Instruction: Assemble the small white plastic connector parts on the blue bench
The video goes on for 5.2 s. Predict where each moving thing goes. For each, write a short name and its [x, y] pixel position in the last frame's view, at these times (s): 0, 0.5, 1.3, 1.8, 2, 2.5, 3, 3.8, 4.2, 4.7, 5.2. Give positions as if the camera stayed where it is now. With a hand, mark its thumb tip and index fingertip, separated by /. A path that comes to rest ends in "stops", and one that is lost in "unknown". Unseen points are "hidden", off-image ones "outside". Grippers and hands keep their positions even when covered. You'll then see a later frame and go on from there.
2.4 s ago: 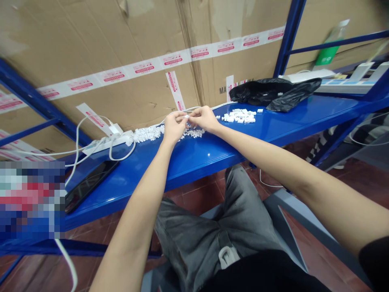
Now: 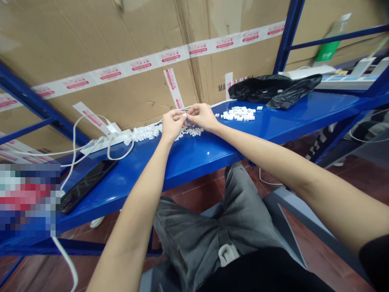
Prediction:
left hand: [186, 117]/[186, 115] [186, 116]/[186, 115] [186, 117]/[187, 116] [186, 118]/[188, 115] [187, 118]/[188, 115] [188, 118]/[187, 116] [189, 118]/[186, 116] [188, 118]/[186, 117] [186, 119]/[186, 117] [185, 120]/[187, 117] [176, 120]/[176, 117]
right hand: [188, 117]/[188, 118] [189, 118]/[187, 118] [188, 118]/[188, 118] [188, 119]/[187, 116] [187, 118]/[188, 116] [187, 120]/[186, 118] [186, 120]/[186, 117] [187, 119]/[186, 117] [186, 120]/[186, 117] [186, 117]/[186, 118] [206, 116]/[210, 115]

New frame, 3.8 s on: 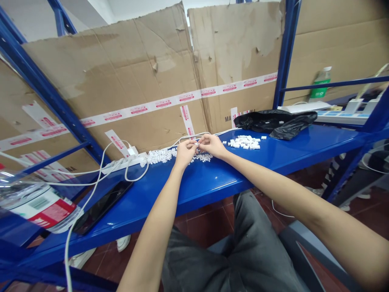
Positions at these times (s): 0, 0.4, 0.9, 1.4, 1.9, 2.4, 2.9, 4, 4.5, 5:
small white plastic connector: hidden hidden hidden hidden hidden hidden [199, 145] [194, 140] [188, 144] [191, 146]
left hand: [200, 145]/[198, 144] [198, 146]/[198, 144] [197, 147]/[199, 144] [189, 147]/[189, 144] [174, 146]/[172, 145] [170, 155]/[167, 150] [201, 148]/[202, 148] [198, 142]/[197, 143] [189, 143]/[190, 143] [193, 147]/[194, 146]
right hand: [199, 147]/[199, 145] [198, 147]/[198, 144] [198, 145]/[198, 146] [215, 143]/[219, 142] [209, 145]/[211, 147] [213, 145]/[209, 146] [203, 147]/[198, 147] [197, 144]/[194, 145] [195, 157]/[197, 158] [196, 158]/[197, 158]

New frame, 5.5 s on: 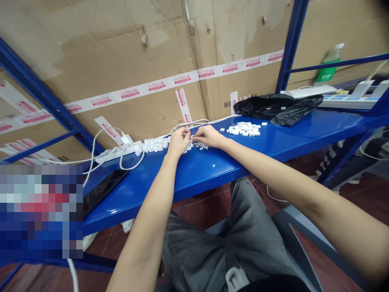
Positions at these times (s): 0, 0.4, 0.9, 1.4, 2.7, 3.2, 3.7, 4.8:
right hand: [193, 139]/[194, 142] [193, 138]/[195, 140] [193, 134]/[191, 134] [193, 135]/[194, 134] stops

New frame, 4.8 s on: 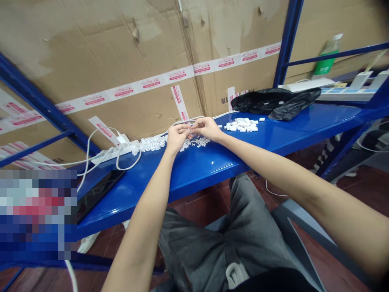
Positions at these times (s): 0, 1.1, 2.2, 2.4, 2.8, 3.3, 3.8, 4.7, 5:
right hand: [191, 132]/[192, 131] [192, 133]/[190, 130] [191, 131]/[192, 130] [192, 132]/[192, 130] [192, 131]/[192, 130] [192, 131]/[192, 130] [190, 132]/[190, 134] [198, 132]/[203, 133] [188, 142]/[191, 141]

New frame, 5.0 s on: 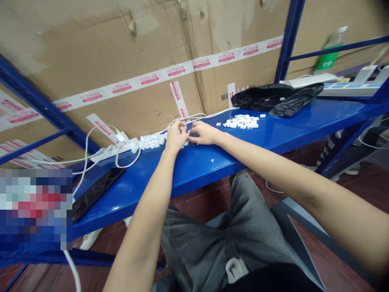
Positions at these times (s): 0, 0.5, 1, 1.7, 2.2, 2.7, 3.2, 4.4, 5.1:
left hand: [185, 129]/[187, 128] [187, 130]/[189, 128] [187, 131]/[188, 129] [188, 129]/[190, 129] [189, 126]/[192, 125] stops
right hand: [187, 139]/[190, 138] [191, 138]/[190, 141] [193, 138]/[193, 141] [191, 132]/[191, 133] [192, 127]/[190, 129] [192, 128]/[192, 128] [191, 126]/[191, 126] stops

